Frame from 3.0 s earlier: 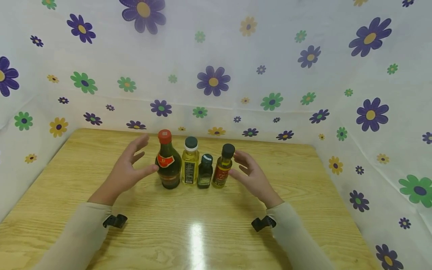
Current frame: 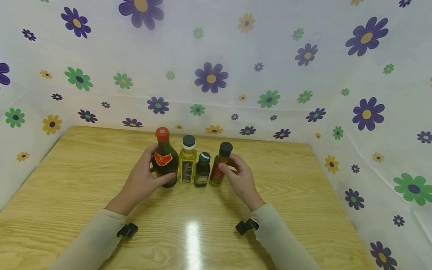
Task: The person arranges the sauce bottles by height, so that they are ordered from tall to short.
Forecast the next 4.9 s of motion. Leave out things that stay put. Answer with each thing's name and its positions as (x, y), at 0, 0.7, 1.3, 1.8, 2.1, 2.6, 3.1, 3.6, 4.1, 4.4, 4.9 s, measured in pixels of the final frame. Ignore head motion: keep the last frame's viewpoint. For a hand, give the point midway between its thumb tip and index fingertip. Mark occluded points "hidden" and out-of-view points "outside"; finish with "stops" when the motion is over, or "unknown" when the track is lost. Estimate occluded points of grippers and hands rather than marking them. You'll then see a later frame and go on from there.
large dark green bottle with red cap: (165, 160) (165, 160) (163, 160) (160, 157) (155, 154) (152, 146) (154, 138) (157, 134) stops
left hand: (171, 159) (170, 159) (168, 160) (165, 157) (161, 153) (157, 145) (159, 137) (161, 133) stops

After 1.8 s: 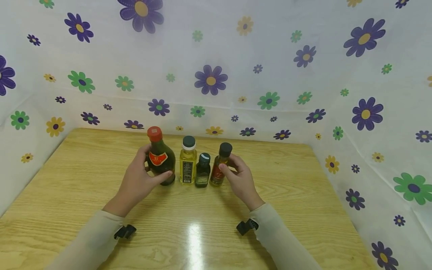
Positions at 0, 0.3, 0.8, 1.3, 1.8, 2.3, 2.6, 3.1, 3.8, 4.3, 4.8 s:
large dark green bottle with red cap: (161, 158) (156, 155) (153, 148) (155, 139) (158, 136) stops
left hand: (166, 158) (162, 154) (158, 146) (160, 138) (162, 134) (163, 136) (163, 135) (164, 134) (164, 135) (161, 134) (155, 134)

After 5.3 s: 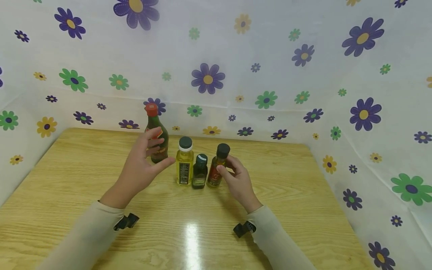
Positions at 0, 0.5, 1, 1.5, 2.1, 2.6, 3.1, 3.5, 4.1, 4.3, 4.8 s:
clear bottle of yellow oil: (184, 162) (184, 162) (184, 162) (184, 161) (185, 162) (184, 161) (185, 162) (184, 162) (183, 161) (182, 159) (182, 151)
left hand: (170, 144) (187, 145) (192, 149) (191, 151) (191, 154) (190, 156) (191, 156) (191, 156) (190, 156) (189, 154) (188, 145)

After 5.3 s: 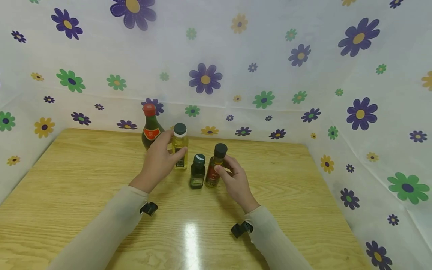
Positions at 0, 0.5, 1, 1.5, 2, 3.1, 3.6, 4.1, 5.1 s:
left hand: (186, 140) (186, 138) (184, 134) (184, 134) (183, 134) (177, 138) (146, 127) (154, 129) (158, 129)

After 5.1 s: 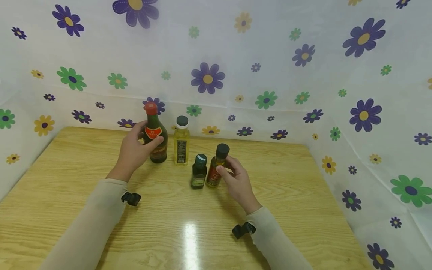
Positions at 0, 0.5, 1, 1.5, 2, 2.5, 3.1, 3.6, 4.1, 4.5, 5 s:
red-labelled bottle with black cap: (217, 166) (218, 166) (228, 161) (229, 153) (215, 146) (205, 145) stops
right hand: (219, 160) (220, 160) (231, 154) (232, 145) (216, 140) (206, 140) (204, 138) (205, 138) (210, 136) (224, 140) (211, 163)

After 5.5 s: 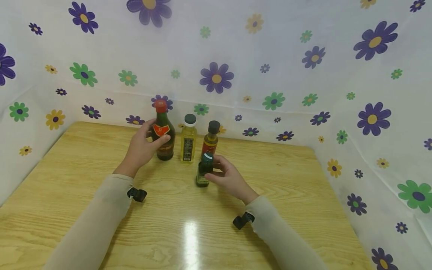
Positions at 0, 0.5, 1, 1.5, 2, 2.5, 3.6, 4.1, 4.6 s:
small dark green square bottle: (205, 170) (204, 170) (205, 170) (209, 169) (224, 164) (239, 156) (233, 151) (231, 150) (229, 151)
right hand: (207, 165) (207, 166) (206, 165) (211, 164) (226, 159) (241, 151) (235, 146) stops

